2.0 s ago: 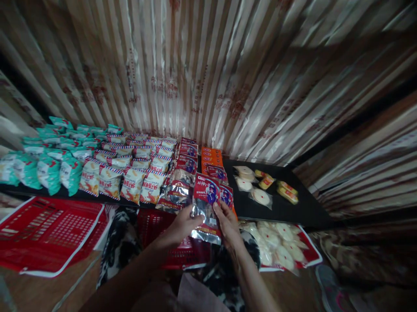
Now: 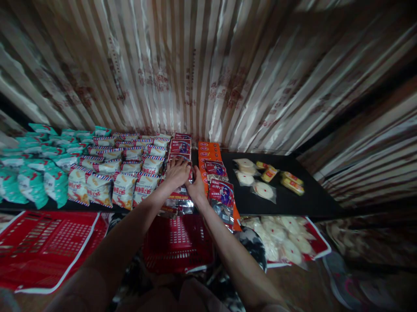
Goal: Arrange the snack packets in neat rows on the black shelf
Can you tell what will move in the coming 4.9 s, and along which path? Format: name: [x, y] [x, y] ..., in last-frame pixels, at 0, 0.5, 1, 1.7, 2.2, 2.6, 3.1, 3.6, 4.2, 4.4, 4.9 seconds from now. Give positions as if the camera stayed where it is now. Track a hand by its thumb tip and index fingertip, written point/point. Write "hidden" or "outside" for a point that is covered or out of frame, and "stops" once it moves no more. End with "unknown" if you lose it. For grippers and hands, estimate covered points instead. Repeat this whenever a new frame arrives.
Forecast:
red and silver snack packet: [180, 184] [181, 182] [179, 175] [178, 173] [178, 176] [178, 178] [177, 177] [181, 182] [176, 188] [175, 188] [183, 186]
left hand: [188, 166]/[189, 162] [188, 168]/[187, 162] [190, 171]/[188, 162] [188, 170]/[187, 164] [188, 168]/[187, 162] [188, 167]/[186, 159] [189, 167]/[185, 159] [200, 189]/[197, 175] [185, 186]/[184, 174] [185, 185]/[183, 173] [167, 188]/[166, 178]
right hand: [184, 178]/[193, 164] [190, 176]/[191, 168] [182, 152]/[179, 147] [176, 149]/[176, 145] [196, 178]/[194, 170] [190, 181]/[188, 172] [202, 186]/[200, 178] [233, 203]/[237, 196] [187, 207]/[188, 209] [186, 207]/[188, 207] [198, 199]/[198, 197]

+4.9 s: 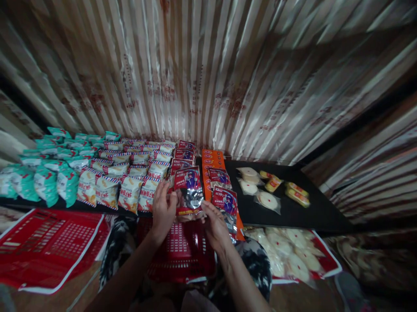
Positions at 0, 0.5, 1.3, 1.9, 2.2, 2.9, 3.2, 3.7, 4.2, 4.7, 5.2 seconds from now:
red and silver snack packet: [188, 192] [191, 186] [187, 151] [185, 151] [186, 152] [186, 151] [186, 151] [186, 151] [186, 151] hidden hidden
red and silver snack packet: [225, 209] [225, 209] [225, 209] [225, 209] [225, 209] [225, 210] [228, 212] [233, 210] [213, 184] [188, 156] [186, 156]
left hand: [172, 193]/[171, 183] [186, 188]/[180, 182] [192, 165]/[191, 156] [188, 162]/[188, 155] [189, 162]/[190, 155] [222, 232]/[220, 213] [222, 232]/[220, 214] [221, 219]/[215, 203] [202, 189]/[198, 176] [186, 171]/[187, 162] [183, 167]/[184, 162]
right hand: [202, 205]/[201, 203] [204, 196]/[205, 197] [194, 151]/[193, 148] [191, 151]/[191, 151] [199, 154]/[198, 152] [231, 211]/[237, 204] [235, 210]/[238, 206] [244, 204]/[243, 204] [220, 183]/[224, 175] [195, 154]/[200, 146] [194, 156]/[192, 153]

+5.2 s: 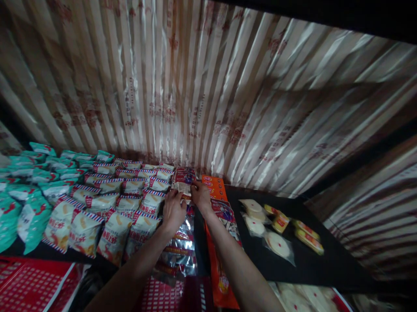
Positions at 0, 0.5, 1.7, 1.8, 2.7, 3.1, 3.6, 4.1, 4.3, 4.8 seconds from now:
red and silver snack packet: [225, 217] [225, 217] [220, 222] [222, 221] [239, 232] [204, 203] [183, 196] [180, 197] stops
left hand: [182, 200]/[183, 193] [185, 189]/[188, 182] [196, 193]/[197, 185] [207, 205]/[209, 197] [232, 263]/[224, 238] [196, 231]/[195, 215] [173, 219]/[176, 209] [171, 221]/[173, 212] stops
right hand: [194, 186]/[191, 182] [193, 186]/[191, 181] [221, 208]/[219, 203] [229, 218]/[230, 211] [253, 233]/[250, 228] [218, 206]/[219, 193] [195, 200]/[191, 194] [190, 203]/[188, 196] stops

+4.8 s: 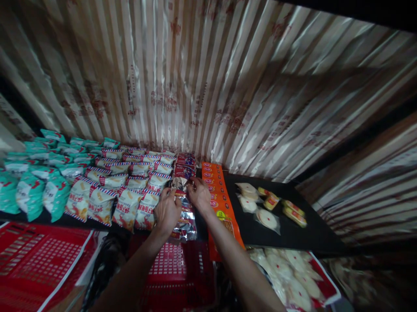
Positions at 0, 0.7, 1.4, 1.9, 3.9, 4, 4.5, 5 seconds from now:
row of orange snack packets: [218, 203] [218, 203] [226, 208] [224, 202] [213, 202] stops
left hand: [176, 198]/[176, 190] [198, 257]/[208, 254] [224, 249]/[225, 238] [234, 228]/[228, 211] [225, 223]/[216, 206] stops
right hand: [190, 185]/[190, 179] [220, 219]/[219, 212] [231, 204]/[229, 199] [231, 185]/[226, 183] unknown

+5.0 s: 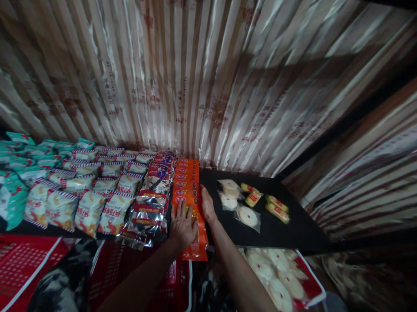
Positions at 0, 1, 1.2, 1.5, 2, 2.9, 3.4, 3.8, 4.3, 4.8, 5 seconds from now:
white round cake packet with red label: [229, 186] [229, 186] [229, 186] [229, 186] [229, 186] [228, 187] [228, 189] [225, 200] [244, 260] outside outside
left hand: [197, 221]/[192, 206] [202, 257]/[204, 237] [202, 274]/[204, 251] [201, 295]/[208, 272] [199, 275]/[207, 261] [208, 263]/[211, 250] [217, 280]/[221, 265] outside/[247, 294] outside outside/[279, 306] outside

